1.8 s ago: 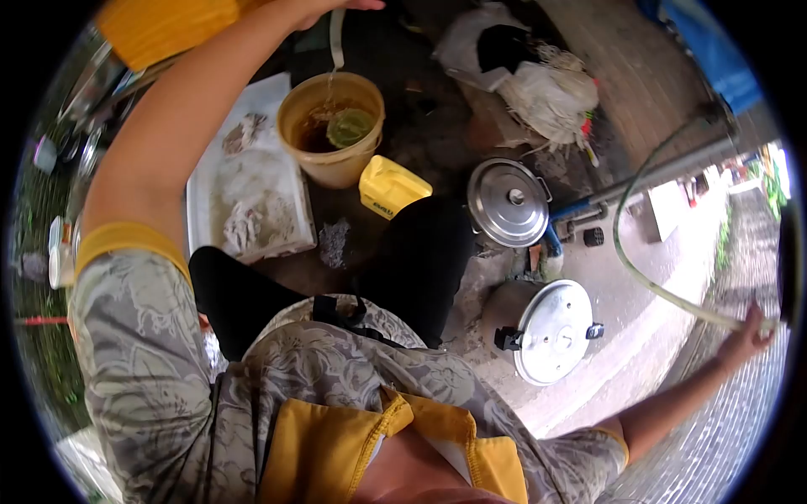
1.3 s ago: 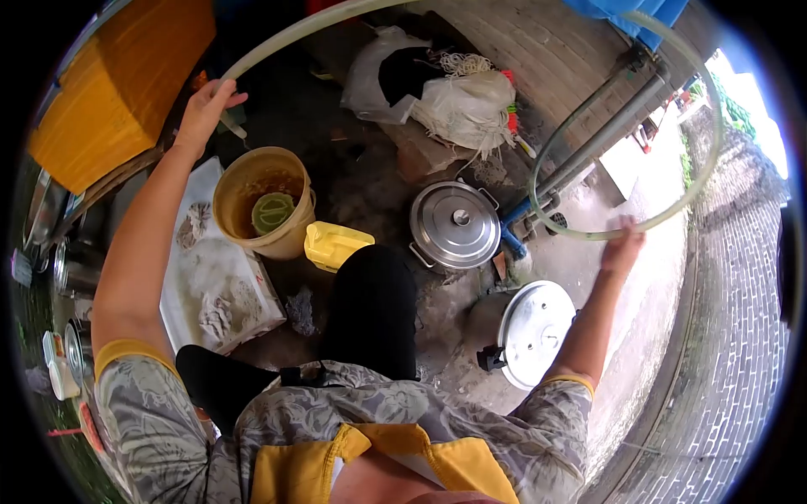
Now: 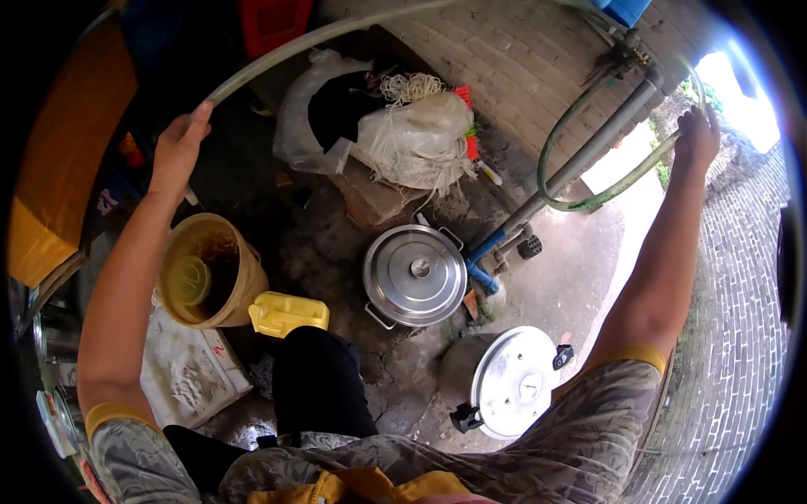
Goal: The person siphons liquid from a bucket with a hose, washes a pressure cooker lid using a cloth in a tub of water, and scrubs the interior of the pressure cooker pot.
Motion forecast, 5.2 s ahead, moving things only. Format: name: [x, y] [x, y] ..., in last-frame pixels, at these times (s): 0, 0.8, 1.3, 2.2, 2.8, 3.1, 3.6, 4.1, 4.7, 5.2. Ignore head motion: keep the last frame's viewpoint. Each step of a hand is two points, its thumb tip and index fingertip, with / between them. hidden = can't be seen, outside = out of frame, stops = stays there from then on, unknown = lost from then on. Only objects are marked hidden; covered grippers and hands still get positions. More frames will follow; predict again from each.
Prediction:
translucent hose: [366, 20] [186, 214] [406, 59] [417, 92] [480, 150] [519, 167] [504, 163] stops
red plastic stool: hidden hidden hidden [261, 455] [245, 464] outside stops
left hand: [207, 103]/[205, 117] [252, 118]/[222, 146] [278, 162]/[246, 159] [294, 471]/[297, 467] [240, 487]/[249, 486] [188, 451]/[184, 432] [110, 497]/[106, 489] outside [125, 492]/[137, 499] [124, 483]/[136, 488]
right hand: [693, 110]/[703, 103] [587, 153]/[598, 145] [188, 237]/[187, 225] [200, 212]/[205, 210] [327, 295]/[342, 289] [390, 400]/[409, 388] [276, 412]/[277, 392] [151, 434]/[144, 425] [192, 440]/[188, 432] [205, 436]/[201, 429]

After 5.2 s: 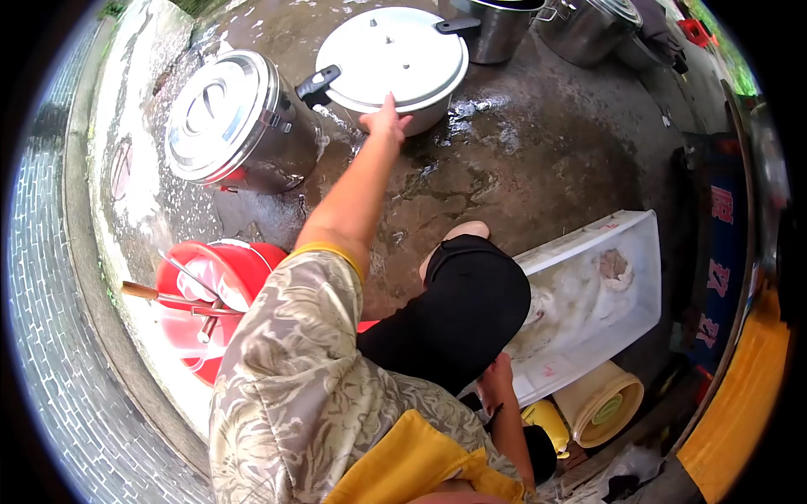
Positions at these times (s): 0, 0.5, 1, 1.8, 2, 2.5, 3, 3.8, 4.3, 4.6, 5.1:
pressure cooker lid with black handles: [392, 57] [394, 81] [396, 77] [395, 78] [394, 72] [393, 59] [525, 112] [591, 308] [576, 314] [577, 312] [568, 331]
aluminium pressure cooker pot: [420, 116] [401, 144] [412, 141] [430, 124] stops
white washcloth: [537, 309] [537, 309] [537, 309] [537, 309] [537, 309] [537, 309] [537, 309] [537, 330] [536, 344] [611, 370] [612, 325]
left hand: [389, 93]/[373, 109] [411, 148]/[414, 159] [343, 141]/[363, 134] [364, 141]/[374, 140] [365, 126]/[381, 125] [374, 89]/[373, 85] [502, 135]/[498, 127] [626, 311]/[627, 291] [628, 308]/[628, 285] [629, 316]/[631, 286] [624, 325]/[627, 313]
right hand: [486, 361]/[491, 351] [487, 362]/[488, 356] [481, 364]/[488, 354] [485, 368]/[491, 358] [485, 369]/[492, 359] [483, 372]/[491, 360] [490, 371]/[498, 362] [512, 316]/[527, 306] [533, 346]/[539, 338] [615, 382]/[624, 361] [610, 326]/[618, 328]

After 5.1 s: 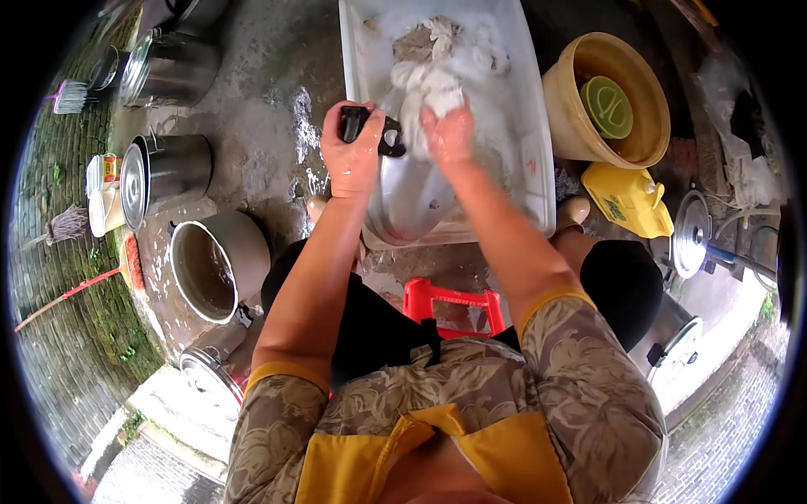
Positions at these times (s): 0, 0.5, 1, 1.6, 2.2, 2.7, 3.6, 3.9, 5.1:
pressure cooker lid with black handles: [410, 176] [404, 157] [401, 122] [400, 101] [402, 101] [403, 98] [379, 140] [382, 148] [385, 157]
white washcloth: [426, 98] [429, 134] [496, 131] [494, 110] [459, 59] [438, 136] [405, 75] [386, 56] [430, 212]
left hand: [378, 112]/[363, 106] [367, 106]/[350, 104] [349, 101]/[335, 95] [368, 95]/[336, 82] [377, 104]/[356, 88] [348, 94]/[333, 86] [334, 75]/[321, 76] [340, 84]/[328, 85] [317, 113]/[291, 123]
right hand: [421, 106]/[440, 84] [427, 142]/[447, 121] [488, 129]/[497, 108] [494, 109]/[490, 100] [441, 45]/[443, 40] [433, 123]/[436, 119] [401, 56]/[394, 53] [371, 71]/[395, 52] [453, 236]/[438, 233]

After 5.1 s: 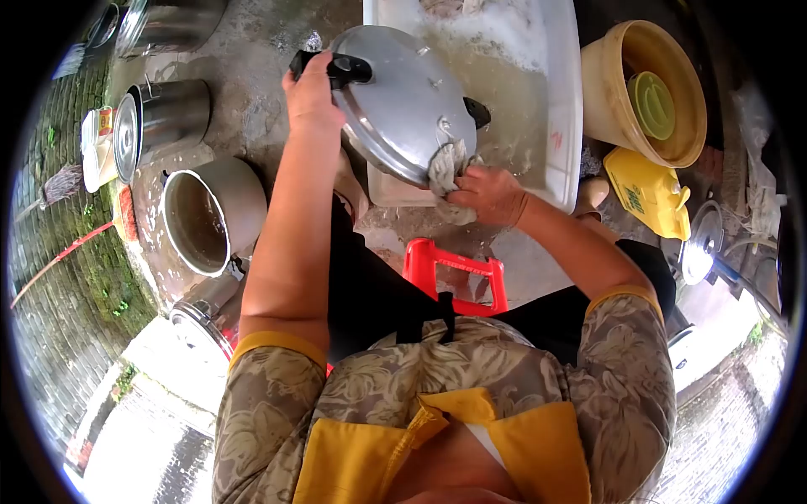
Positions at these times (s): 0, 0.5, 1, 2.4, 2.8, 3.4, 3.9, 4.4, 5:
pressure cooker lid with black handles: [403, 107] [405, 91] [400, 78] [411, 78] [422, 73] [423, 69] [437, 53] [443, 52] [421, 52]
white washcloth: [449, 174] [516, 128] [455, 60] [479, 118] [487, 133] [483, 96] [495, 92] [506, 39] [513, 94]
left hand: [328, 53]/[298, 64] [319, 50]/[308, 51] [331, 34]/[297, 50] [328, 45]/[304, 59] [339, 39]/[318, 46] [336, 41]/[327, 44] [360, 34]/[343, 27] [369, 31]/[354, 24] [324, 19]/[333, 20]
right hand: [469, 202]/[453, 197] [500, 156]/[495, 134] [471, 40]/[450, 35] [480, 109]/[480, 104] [483, 152]/[486, 128] [481, 92]/[491, 84] [498, 70]/[492, 76] [504, 31]/[500, 34] [506, 103]/[507, 91]

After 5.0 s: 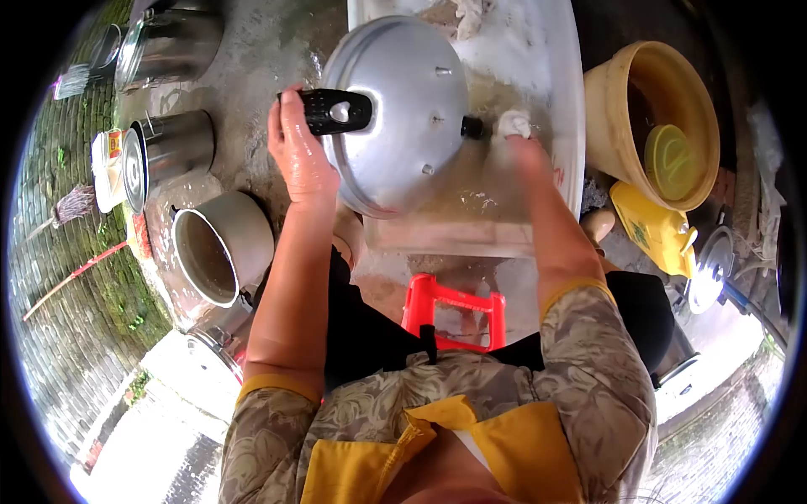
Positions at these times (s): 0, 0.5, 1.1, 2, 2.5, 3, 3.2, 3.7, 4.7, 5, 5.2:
pressure cooker lid with black handles: [396, 116] [383, 176] [471, 179] [402, 140] [405, 141] [404, 151] [398, 152] [384, 141] [384, 135] [387, 140] [396, 136]
white washcloth: [512, 129] [320, 75] [493, 127] [525, 165] [446, 112] [396, 103] [375, 100] [463, 161] [356, 169] [392, 200] [425, 167]
left hand: [287, 93]/[301, 85] [322, 95]/[308, 84] [439, 184]/[424, 114] [337, 129]/[304, 115] [345, 130]/[314, 115] [349, 139]/[320, 125] [341, 137]/[314, 118] [331, 132]/[301, 119] [325, 128]/[295, 109] [332, 129]/[304, 104] [345, 129]/[319, 99]
right hand: [505, 140]/[506, 125] [308, 64]/[311, 33] [456, 78]/[430, 88] [512, 179]/[524, 164] [449, 105]/[467, 87] [440, 77]/[438, 84] [378, 83]/[377, 80] [446, 156]/[448, 141] [352, 141]/[341, 148] [394, 209]/[391, 196] [429, 186]/[433, 178]

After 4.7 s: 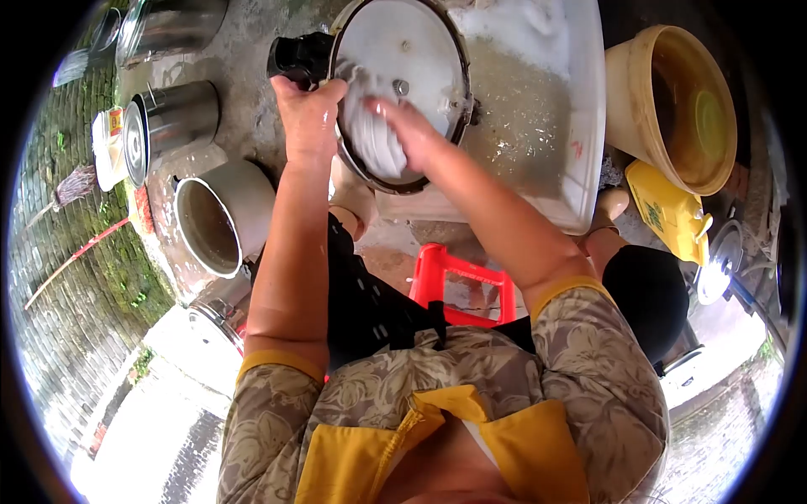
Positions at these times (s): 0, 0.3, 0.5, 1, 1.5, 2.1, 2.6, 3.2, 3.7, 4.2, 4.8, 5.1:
pressure cooker lid with black handles: [403, 91] [407, 95] [418, 91] [422, 101] [423, 100] [417, 84] [408, 90] [412, 83] [401, 105] [418, 96] [410, 74] [415, 74]
white washcloth: [372, 126] [407, 163] [441, 131] [455, 72] [511, 125] [456, 93] [456, 85] [500, 109] [375, 13] [466, 99] [512, 134] [445, 111]
left hand: [340, 82]/[308, 62] [349, 82]/[318, 56] [363, 81]/[336, 51] [374, 83]/[349, 61] [370, 89]/[345, 51] [363, 74]/[334, 51] [355, 78]/[325, 62] [357, 70]/[326, 59] [359, 72]/[324, 51] [373, 76]/[344, 51] [360, 68]/[324, 52] [370, 67]/[332, 44]
right hand: [369, 97]/[356, 105] [409, 172]/[405, 160] [445, 151]/[449, 144] [463, 95]/[465, 60] [510, 131]/[508, 117] [458, 106]/[451, 80] [455, 79]/[458, 71] [508, 94]/[501, 91] outside [464, 93]/[472, 83] [514, 119]/[510, 117] [440, 110]/[446, 99]

